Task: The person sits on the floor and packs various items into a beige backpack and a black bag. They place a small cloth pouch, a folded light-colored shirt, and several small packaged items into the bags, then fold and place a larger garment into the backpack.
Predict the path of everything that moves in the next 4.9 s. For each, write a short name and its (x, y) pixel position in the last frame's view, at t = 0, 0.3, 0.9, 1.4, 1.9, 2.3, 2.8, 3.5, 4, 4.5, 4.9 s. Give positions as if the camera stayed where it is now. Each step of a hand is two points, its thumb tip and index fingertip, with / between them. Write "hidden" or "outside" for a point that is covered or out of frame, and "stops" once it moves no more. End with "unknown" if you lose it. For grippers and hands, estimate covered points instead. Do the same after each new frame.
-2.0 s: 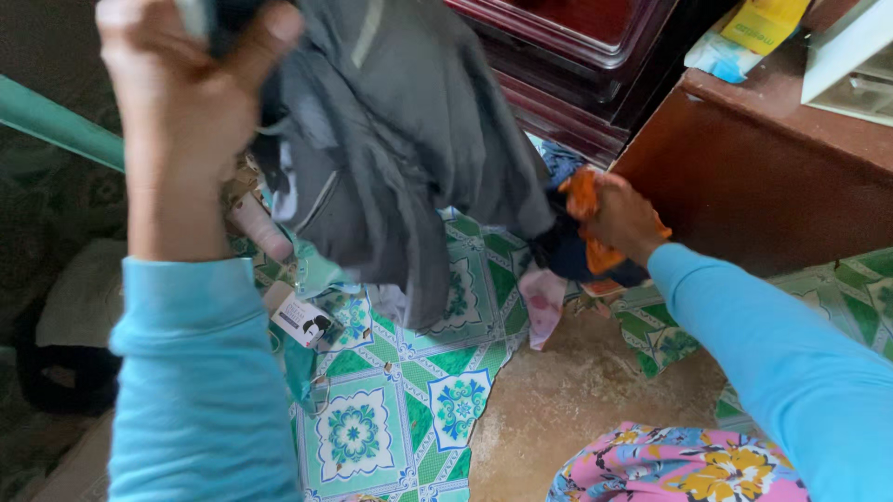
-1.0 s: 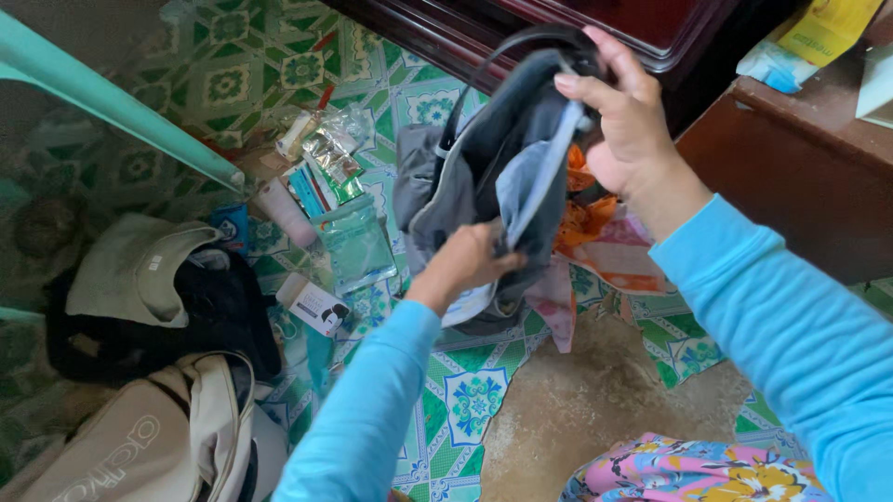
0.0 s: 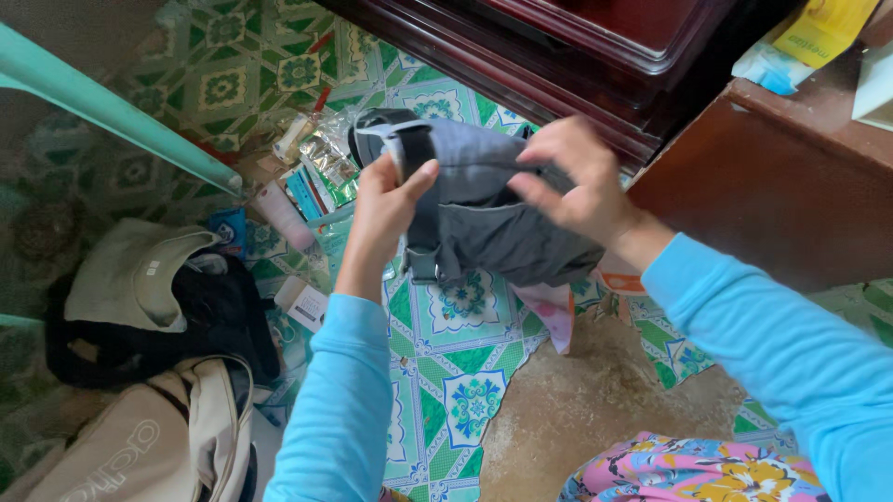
gray shorts: (488, 209) (503, 196) (498, 213) (507, 238) (528, 221) (499, 201) (503, 212) (520, 224) (510, 231) (493, 174) (459, 39)
black belt: (420, 195) (488, 138) (501, 217) (478, 214) (381, 220) (442, 244) (439, 251) (389, 317) (306, 307) (291, 248) (282, 207)
left hand: (439, 165)/(437, 154) (497, 181)/(493, 145) (509, 247)/(493, 202) (391, 228)/(395, 222) (156, 269)/(156, 244) (418, 266)/(395, 206) (417, 274)/(399, 270) (376, 284)/(362, 293) (281, 272)/(288, 277) (263, 222)/(263, 240) (256, 182)/(262, 193)
right hand: (509, 200)/(519, 167) (477, 278)/(490, 251) (530, 211)/(525, 143) (552, 221)/(548, 191) (594, 202)/(597, 176) (505, 226)/(500, 194) (541, 249)/(547, 215) (567, 190)/(568, 175) (525, 209)/(518, 178) (508, 112)/(496, 86) (555, 65)/(547, 42)

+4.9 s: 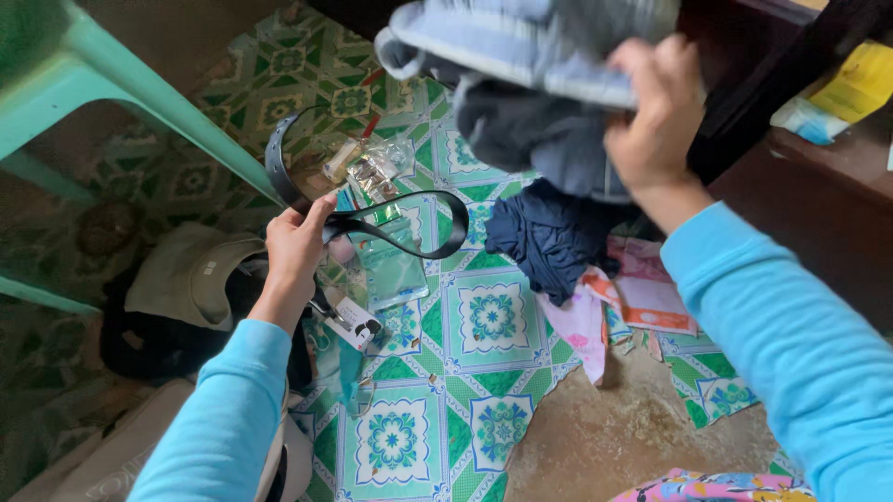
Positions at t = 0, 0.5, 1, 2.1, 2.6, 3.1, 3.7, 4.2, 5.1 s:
gray shorts: (537, 84) (514, 194) stops
black belt: (356, 223) (478, 244) (581, 220) (602, 214) (599, 170) (570, 171) (612, 187) stops
teal face mask: (350, 374) (350, 374) (350, 374) (350, 374) (350, 374) (350, 374) (347, 352) (345, 335) (389, 345)
left hand: (332, 198)/(334, 208) (481, 225)/(477, 236) (585, 277)/(560, 167) (550, 163)/(556, 191) (588, 196)/(533, 219) (402, 276)/(385, 266) (385, 363)/(333, 330) (339, 336)/(339, 295) (357, 332)/(359, 326)
right hand: (626, 111)/(621, 90) (544, 290)/(530, 219) (603, 246)/(592, 203) (595, 251)/(608, 144) (599, 228)/(593, 175) (561, 202)/(560, 173) (450, 360)/(424, 334) (408, 344)/(398, 291) (420, 316)/(414, 313)

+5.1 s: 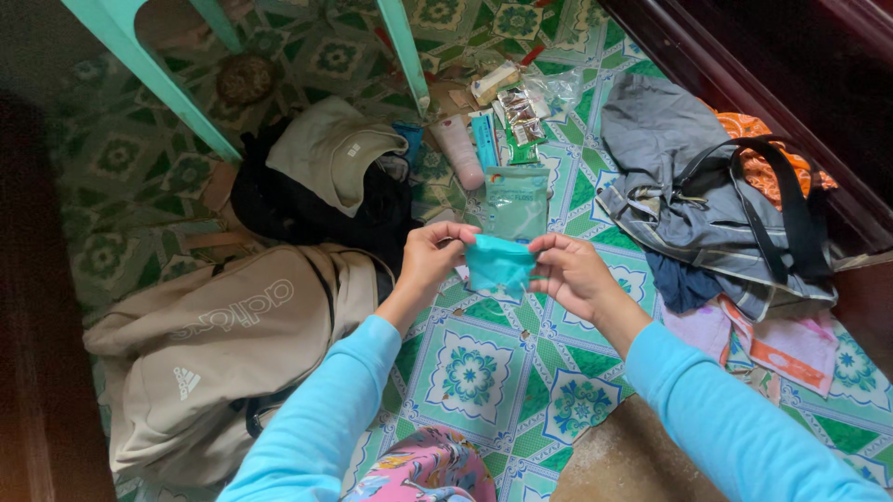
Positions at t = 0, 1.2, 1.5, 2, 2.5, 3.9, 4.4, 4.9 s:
teal face mask: (500, 266) (489, 238) (409, 194) (402, 191) (395, 189) hidden hidden hidden
folded light-colored shirt: (332, 151) (332, 151) (317, 141) (306, 147) (328, 145) (389, 229) (362, 236) (279, 226)
beige backpack: (223, 349) (223, 349) (223, 349) (223, 349) (223, 349) (182, 361) (214, 368) (162, 384)
left hand: (469, 244)/(472, 239) (372, 183)/(300, 148) (353, 191)/(294, 153) (352, 197)/(293, 157) (358, 169)/(345, 148) (309, 337)/(292, 328) (338, 334)/(319, 339) (89, 385)/(62, 370)
right hand: (539, 249)/(530, 244) (513, 252)/(499, 240) (439, 202)/(420, 192) (383, 211)/(374, 207) (428, 242)/(412, 237) (411, 221)/(404, 222) (377, 241)/(377, 235) (311, 233)/(312, 228)

